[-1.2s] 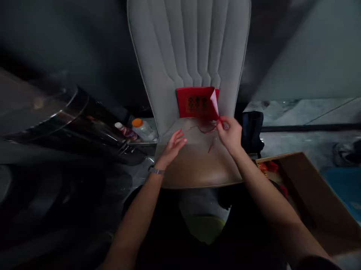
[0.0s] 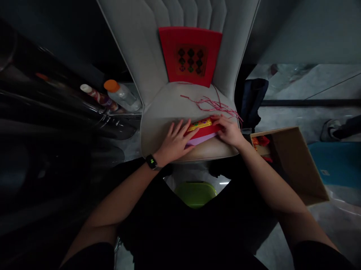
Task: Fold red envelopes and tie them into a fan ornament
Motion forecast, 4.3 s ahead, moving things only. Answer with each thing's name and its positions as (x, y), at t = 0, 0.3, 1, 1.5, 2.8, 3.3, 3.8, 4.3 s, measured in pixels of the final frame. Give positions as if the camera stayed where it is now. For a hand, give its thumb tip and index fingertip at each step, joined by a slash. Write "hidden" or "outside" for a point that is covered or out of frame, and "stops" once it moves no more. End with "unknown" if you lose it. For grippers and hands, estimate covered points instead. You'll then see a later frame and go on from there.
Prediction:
left hand: (193, 146)/(198, 129) (196, 147)/(202, 135) (194, 147)/(201, 138) (194, 146)/(202, 136) (193, 145)/(201, 137) (193, 145)/(196, 132) (190, 142)/(195, 134) (189, 144)/(192, 132)
right hand: (220, 132)/(211, 127) (215, 140)/(208, 125) (204, 150)/(203, 129) (199, 159)/(200, 135) (202, 155)/(203, 134) (204, 152)/(203, 134) stops

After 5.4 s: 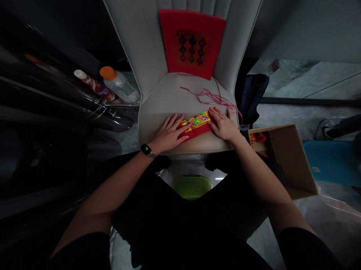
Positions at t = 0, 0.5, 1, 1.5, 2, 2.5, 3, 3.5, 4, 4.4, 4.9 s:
left hand: (187, 137)/(190, 125) (194, 131)/(197, 118) (183, 133)/(179, 121) (183, 123)/(183, 120) (190, 151)/(190, 130) (192, 129)/(195, 119) stops
right hand: (209, 122)/(208, 110) (210, 123)/(208, 111) (210, 122)/(207, 111) (208, 119)/(201, 111) (204, 137)/(202, 126) (194, 146)/(196, 122) (194, 146)/(196, 122) (200, 134)/(206, 113) (200, 133)/(206, 112) (193, 152)/(199, 128) (209, 135)/(213, 127)

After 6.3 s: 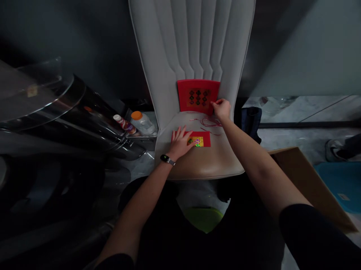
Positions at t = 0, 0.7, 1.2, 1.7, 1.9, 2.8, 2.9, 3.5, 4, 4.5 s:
red envelope paper with gold print and pink back: (199, 97) (198, 132) (197, 137) (198, 146) (197, 149) (204, 163) stops
left hand: (195, 142)/(192, 131) (178, 126)/(192, 135) (188, 139)/(188, 135) unknown
right hand: (212, 102)/(215, 104) (197, 156)/(195, 157) (209, 139)/(213, 132) (196, 151)/(198, 139) (192, 155)/(194, 142) (203, 149)/(203, 144) stops

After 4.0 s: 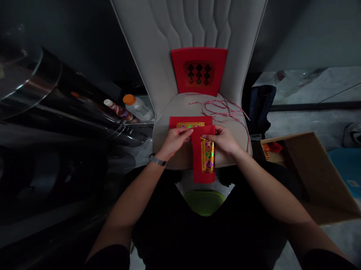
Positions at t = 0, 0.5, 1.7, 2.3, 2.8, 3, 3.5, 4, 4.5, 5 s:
red envelope paper with gold print and pink back: (204, 154) (204, 152) (202, 152) (201, 149) (201, 145) (203, 142) (201, 137) (200, 133) (199, 128) (197, 123)
left hand: (196, 130)/(195, 131) (196, 131)/(195, 131) (195, 127)/(194, 129) (192, 125)/(192, 126) (190, 123)/(191, 124) (194, 128)/(194, 126) (193, 126)/(192, 126) (189, 122)/(188, 124) (192, 126)/(191, 126) (188, 122)/(187, 124)
right hand: (202, 137)/(202, 131) (202, 137)/(202, 131) (207, 127)/(209, 127) (206, 131)/(208, 131) (207, 134)/(209, 134) (208, 132)/(210, 131) (206, 133)/(208, 133) stops

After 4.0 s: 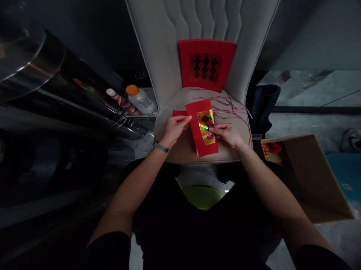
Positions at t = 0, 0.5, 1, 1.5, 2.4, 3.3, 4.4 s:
red envelope paper with gold print and pink back: (202, 127) (203, 123) (200, 117) (197, 113) (195, 118) (195, 112) (203, 120)
left hand: (193, 116)/(192, 118) (196, 120)/(194, 120) (191, 116)/(191, 118) (188, 113)/(187, 116) (169, 104)/(177, 110) (177, 117)/(179, 116) (210, 145)/(212, 140)
right hand: (210, 129)/(211, 129) (210, 128)/(210, 129) (210, 130)/(212, 130) (213, 130)/(213, 131) (223, 119)/(217, 116) (222, 106)/(219, 112) (207, 125)/(206, 119)

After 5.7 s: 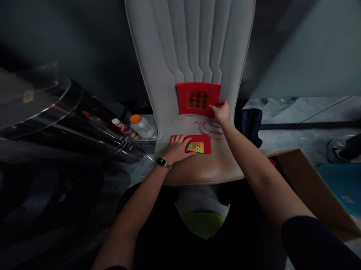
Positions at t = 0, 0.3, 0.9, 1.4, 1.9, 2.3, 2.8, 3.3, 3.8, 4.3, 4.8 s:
red envelope paper with gold print and pink back: (193, 144) (193, 145) (199, 141) (204, 137) (204, 137) (204, 137) hidden hidden hidden hidden hidden
red envelope paper with gold print and pink back: (198, 99) (200, 100) (187, 141) (193, 151) (192, 152) (189, 153) (174, 153) (168, 154) (187, 169) (189, 171) (170, 155)
red envelope paper with gold print and pink back: hidden hidden (198, 99) (198, 98) (206, 100) (208, 99) (196, 146) (190, 155) (184, 159) (186, 159) (189, 155)
red envelope paper with gold print and pink back: hidden hidden hidden hidden hidden hidden (219, 153) (197, 145) (198, 144) (194, 142) (198, 139)
left hand: (196, 153)/(193, 138) (196, 156)/(194, 136) (172, 123)/(183, 128) (184, 138)/(184, 135) (182, 137)/(182, 132) (179, 131)/(183, 137) (178, 134)/(179, 138) (174, 136)/(168, 131) (184, 139)/(183, 140) (172, 134)/(170, 135) (173, 135)/(168, 133)
right hand: (211, 106)/(218, 102) (216, 103)/(216, 104) (199, 154)/(196, 153) (213, 103)/(216, 103) (223, 104)/(224, 105) (226, 108)/(225, 102) (202, 165)/(199, 165) (213, 154)/(214, 154) (207, 160)/(205, 160) (210, 158)/(208, 158) (214, 153)/(212, 152)

